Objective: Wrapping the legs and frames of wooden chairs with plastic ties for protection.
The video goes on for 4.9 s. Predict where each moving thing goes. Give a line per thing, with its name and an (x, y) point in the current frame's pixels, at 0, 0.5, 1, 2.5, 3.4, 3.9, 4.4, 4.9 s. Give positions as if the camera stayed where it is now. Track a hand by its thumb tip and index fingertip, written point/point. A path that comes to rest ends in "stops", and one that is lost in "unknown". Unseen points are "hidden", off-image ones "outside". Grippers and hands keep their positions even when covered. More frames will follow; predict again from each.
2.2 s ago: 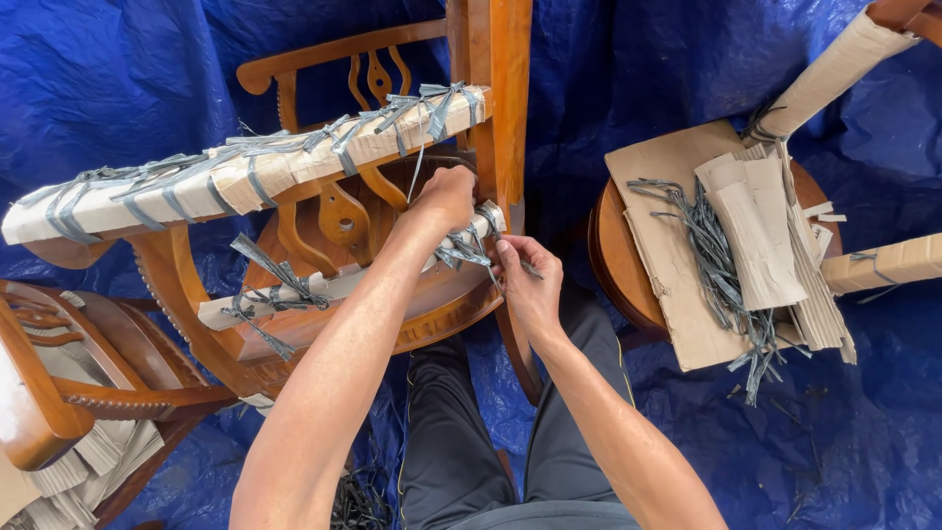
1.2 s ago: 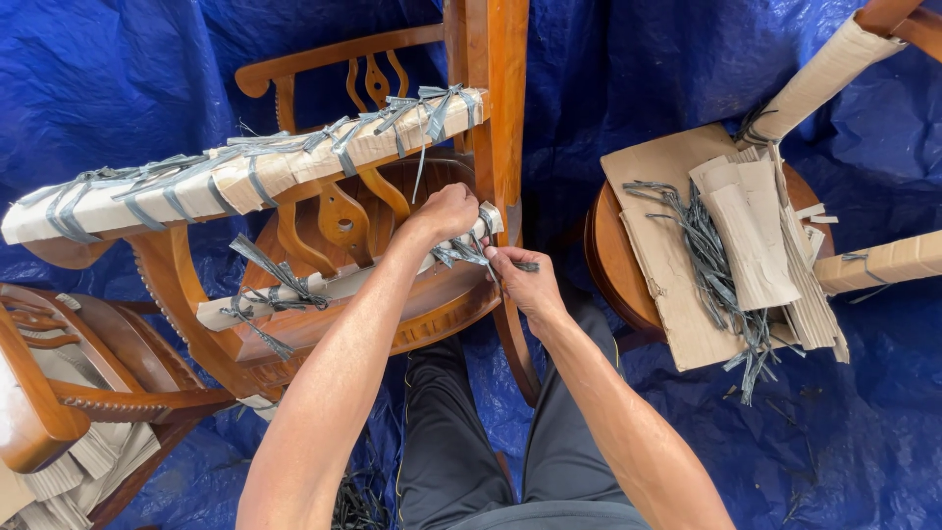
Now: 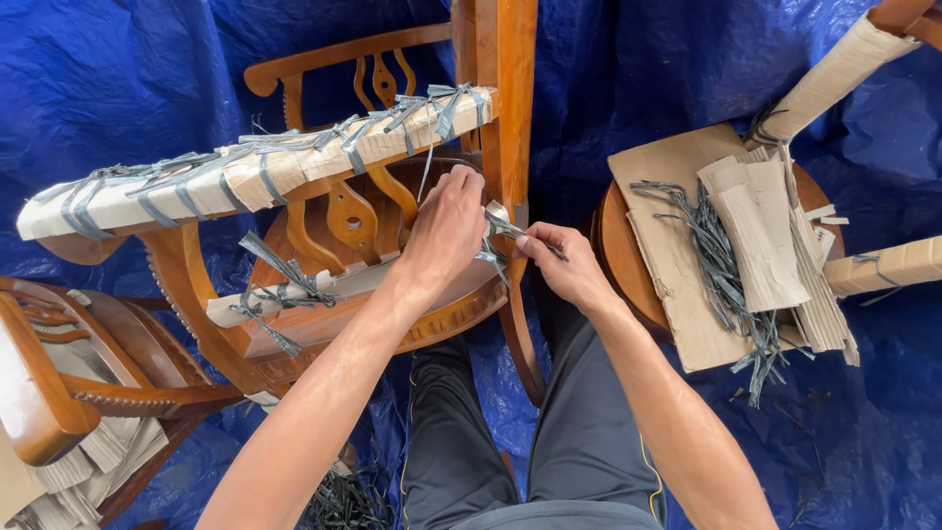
grey plastic tie: (505, 227) (503, 239) (483, 218) (532, 210) (491, 224) (506, 240) (498, 224) (497, 237)
left hand: (476, 206)/(478, 193) (481, 195)/(488, 195) (465, 170)/(461, 167) (528, 220)/(523, 206) (480, 215)/(475, 217) (500, 204)/(475, 216) (482, 198)/(471, 207) (464, 191)/(461, 197)
right hand: (522, 241)/(518, 255) (514, 253)/(512, 265) (514, 265)/(515, 271) (515, 216)/(508, 226) (494, 228)/(495, 216) (492, 218)/(502, 218) (493, 226)/(500, 221) (507, 250)/(511, 251)

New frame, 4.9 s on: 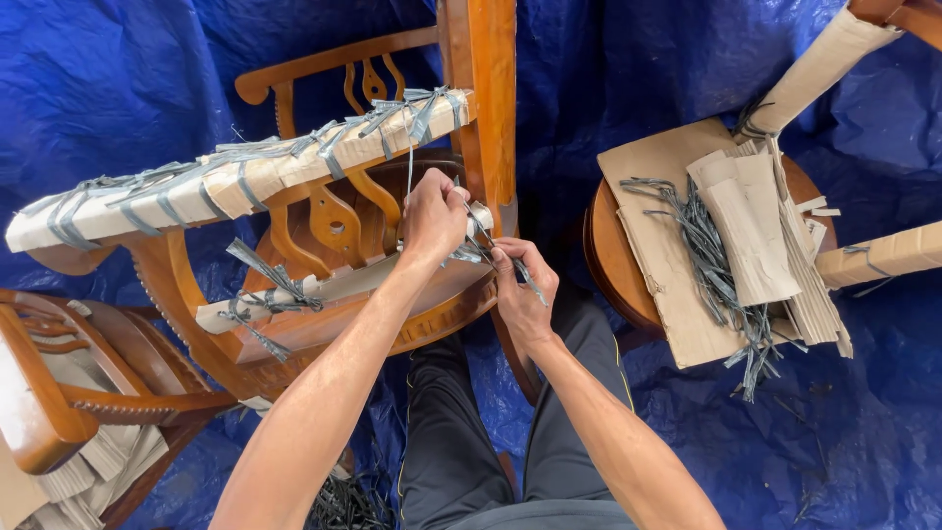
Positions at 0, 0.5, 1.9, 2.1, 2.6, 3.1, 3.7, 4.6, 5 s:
grey plastic tie: (484, 236) (466, 222) (479, 211) (473, 215) (477, 216) (482, 238) stops
left hand: (452, 192)/(449, 197) (465, 218)/(459, 216) (464, 205)/(465, 202) (463, 200)/(469, 201) (471, 208)/(470, 205) (463, 201)/(460, 197) (503, 390)/(508, 378) (499, 452)/(504, 437) (504, 449)/(506, 433)
right hand: (495, 248)/(499, 249) (482, 203)/(483, 210) (475, 212)/(485, 207) (479, 210)/(490, 208) (480, 213)/(490, 213) (492, 251)/(500, 254) (680, 289)/(684, 288) (702, 269)/(709, 269) (682, 254)/(684, 251)

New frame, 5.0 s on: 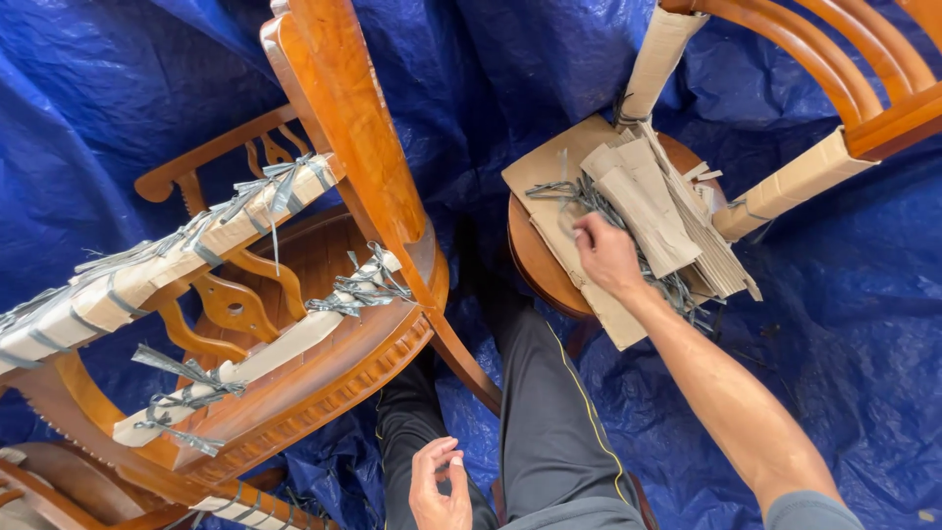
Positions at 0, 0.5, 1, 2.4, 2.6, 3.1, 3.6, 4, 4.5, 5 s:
long corrugated cardboard strip: hidden hidden (685, 212) (676, 195) (678, 199) (710, 213) (792, 205) (539, 363) outside (435, 482)
left hand: (456, 456)/(453, 441) (445, 457)/(443, 443) (481, 439)/(479, 424) (470, 440)/(469, 424) (479, 435)/(479, 419) (483, 432)/(483, 416) (487, 425)/(485, 410) (413, 421)/(420, 372) outside (457, 492)/(435, 489)
right hand: (578, 231)/(581, 227) (679, 229)/(688, 208) (713, 277)/(724, 274) (726, 265)/(730, 259) (734, 265)/(743, 257) (786, 265)/(787, 263) outside/(941, 253) (715, 292)/(706, 285) (490, 398)/(486, 399) (456, 505)/(449, 484)

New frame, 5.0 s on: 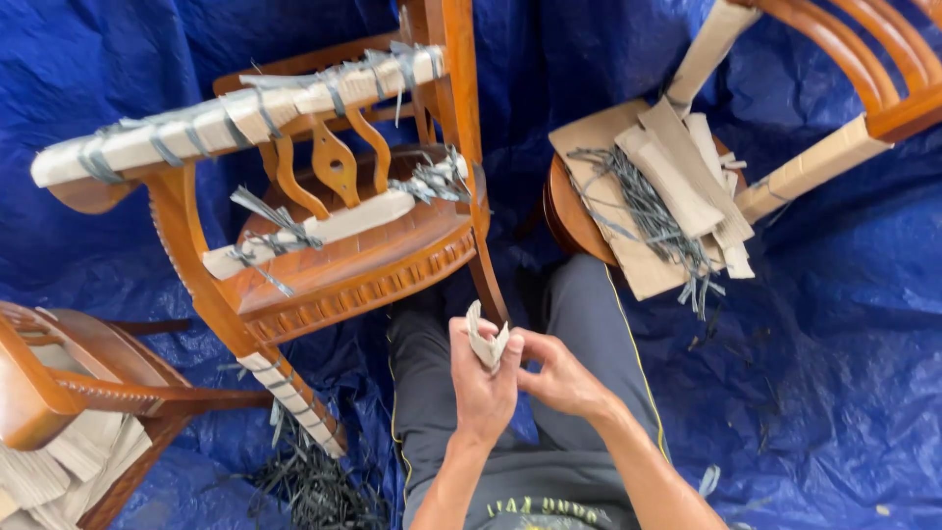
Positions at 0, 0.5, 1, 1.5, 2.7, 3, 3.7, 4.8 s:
long corrugated cardboard strip: (487, 342) (448, 328) (503, 306) (495, 284) (490, 281) (492, 285) (492, 286) (499, 290)
grey plastic tie: (608, 224) (608, 224) (608, 224) (608, 224) (608, 224) (608, 224) (608, 224) (607, 184)
left hand: (513, 337)/(492, 339) (436, 356)/(427, 346) (488, 313)/(485, 310) (485, 279)/(477, 271) (479, 277)/(466, 266) (483, 265)/(463, 257) (489, 263)/(461, 260) (494, 267)/(461, 263)
right hand: (499, 370)/(493, 357) (461, 335)/(464, 329) (520, 309)/(531, 301) (505, 291)/(511, 284) (490, 267)/(487, 261) (491, 277)/(488, 271) (492, 272)/(488, 263) (612, 199)/(613, 202)

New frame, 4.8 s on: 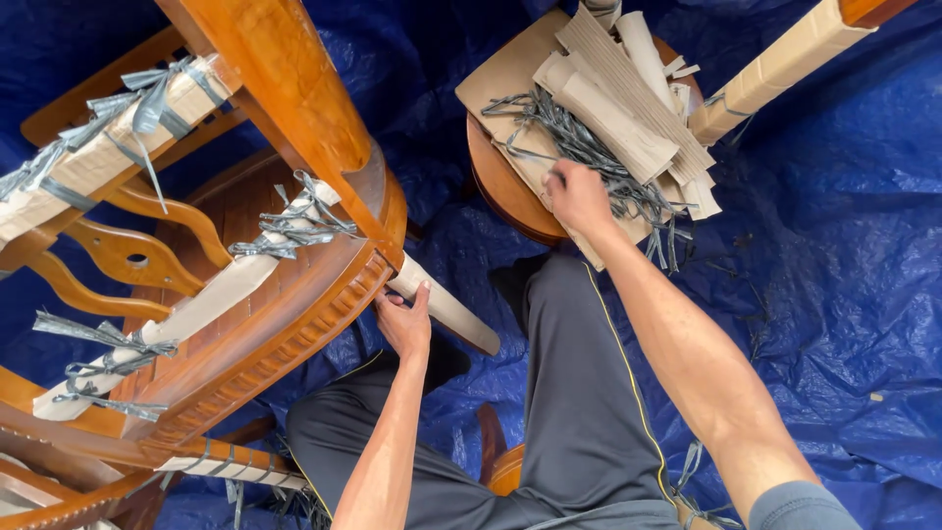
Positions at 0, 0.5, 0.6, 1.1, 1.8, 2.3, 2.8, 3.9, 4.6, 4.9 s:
long corrugated cardboard strip: (442, 306) (428, 312) (424, 312) (397, 336) (383, 341) (394, 333) (381, 339) (335, 375) (321, 335) (321, 335)
grey plastic tie: (539, 159) (550, 86) (524, 108) (437, 284) (408, 290) (420, 290) (418, 287) (390, 306) (402, 293) (403, 293)
left hand: (429, 282)/(392, 285) (426, 281)/(390, 286) (426, 280)/(393, 288) (425, 282)/(398, 290) (404, 284)/(400, 285) (394, 281)/(411, 278) (392, 290)/(379, 284) (396, 300)/(396, 291) stops
right hand: (549, 174)/(552, 176) (565, 76)/(553, 102) (538, 109)/(529, 130) (424, 276)/(426, 272) (406, 295)/(416, 271) (404, 297)/(411, 279) (404, 299)/(422, 279) (406, 280)/(409, 276) (404, 301)/(400, 288) (407, 298)/(406, 288)

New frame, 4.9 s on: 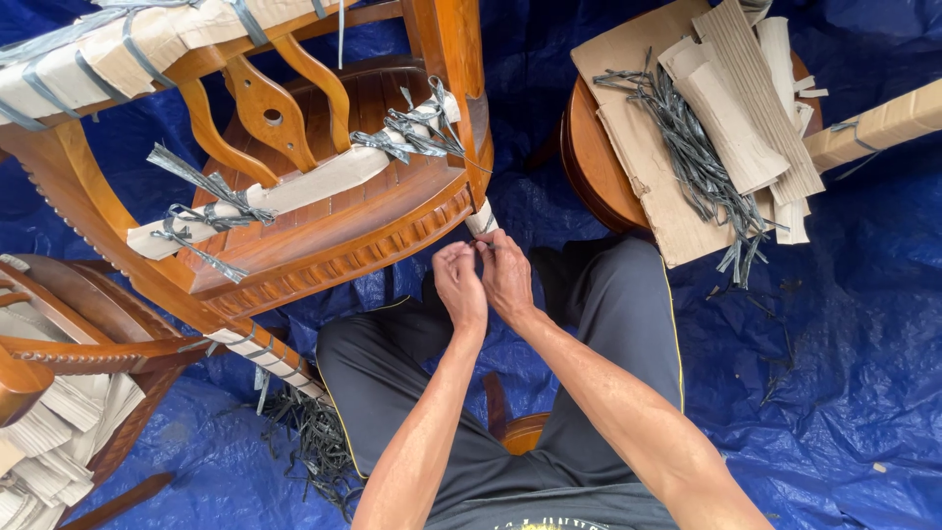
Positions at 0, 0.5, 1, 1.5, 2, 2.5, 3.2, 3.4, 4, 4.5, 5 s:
grey plastic tie: (477, 241) (486, 245) (498, 235) (495, 236) (488, 221) (484, 227) (483, 232) (480, 232) (482, 230) (483, 230) (471, 233)
left hand: (474, 249)/(470, 241) (478, 230)/(485, 232) (478, 224)/(478, 227) (476, 226)/(476, 230) (473, 230)/(477, 236) (481, 234)/(474, 239) (476, 240)/(476, 225) (476, 239)/(476, 233) (479, 240)/(478, 236) (468, 239)/(456, 235) (460, 242)/(456, 236)
right hand: (483, 246)/(484, 237) (482, 246)/(484, 243) (496, 236)/(497, 242) (496, 236)/(497, 242) (485, 232)/(482, 236) (487, 232)/(478, 234) (484, 235)/(479, 239) (486, 235)/(479, 236) (485, 229)/(487, 237) (510, 225)/(513, 220) (474, 225)/(483, 222)

